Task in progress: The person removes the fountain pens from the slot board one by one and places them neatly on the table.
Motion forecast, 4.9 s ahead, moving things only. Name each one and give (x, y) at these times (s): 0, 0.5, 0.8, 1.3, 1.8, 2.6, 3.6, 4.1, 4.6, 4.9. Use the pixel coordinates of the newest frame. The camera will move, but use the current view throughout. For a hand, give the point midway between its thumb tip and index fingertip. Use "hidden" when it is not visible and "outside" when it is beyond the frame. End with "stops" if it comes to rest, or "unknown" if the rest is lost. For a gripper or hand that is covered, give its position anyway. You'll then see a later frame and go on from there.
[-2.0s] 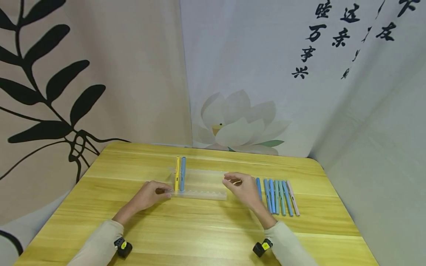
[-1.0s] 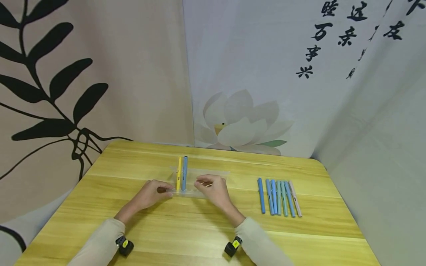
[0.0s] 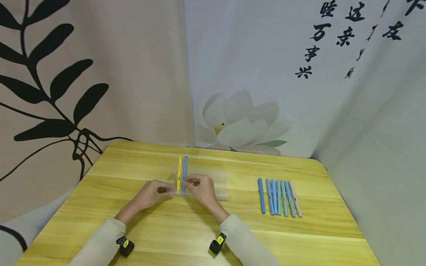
blue fountain pen: (185, 174) (185, 174) (184, 174) (186, 171) (190, 168) (205, 169) (239, 172) (254, 176) (270, 178) (282, 179)
right hand: (180, 180) (179, 181) (179, 181) (180, 177) (184, 175) (200, 176) (234, 179) (249, 183) (265, 184) (276, 185)

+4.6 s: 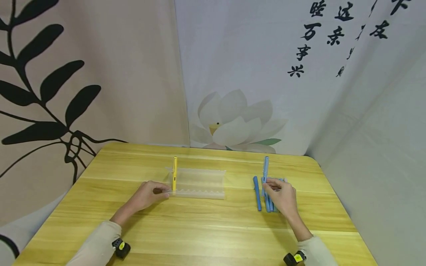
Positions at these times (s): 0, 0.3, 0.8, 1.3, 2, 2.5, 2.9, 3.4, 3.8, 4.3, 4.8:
blue fountain pen: (265, 176) (277, 177) (293, 180) (300, 187) (299, 194) (296, 195) stops
right hand: (260, 182) (272, 183) (288, 186) (296, 192) (296, 198) (295, 199) (294, 198) (292, 192) (281, 184) (262, 178) (242, 176)

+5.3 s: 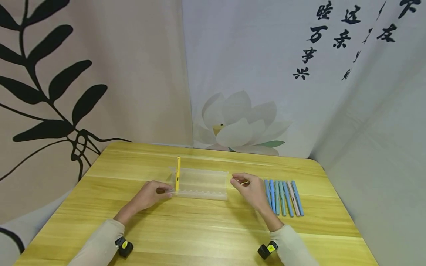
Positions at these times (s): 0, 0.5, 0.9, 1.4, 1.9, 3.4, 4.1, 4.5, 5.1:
yellow fountain pen: (178, 176) (178, 176) (178, 176) (178, 176) (178, 176) (178, 174) (184, 170) (193, 170) (214, 169)
right hand: (227, 177) (210, 180) (198, 182) (188, 182) (179, 180) (173, 181) (178, 176) (188, 176) (209, 175)

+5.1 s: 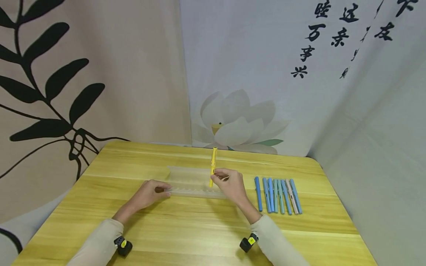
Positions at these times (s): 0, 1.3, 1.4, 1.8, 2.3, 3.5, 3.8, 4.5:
yellow fountain pen: (213, 168) (264, 175) (268, 177) (283, 180) (298, 183) (306, 193) (303, 196) (301, 196)
right hand: (207, 174) (258, 182) (263, 183) (277, 186) (292, 189) (301, 199) stops

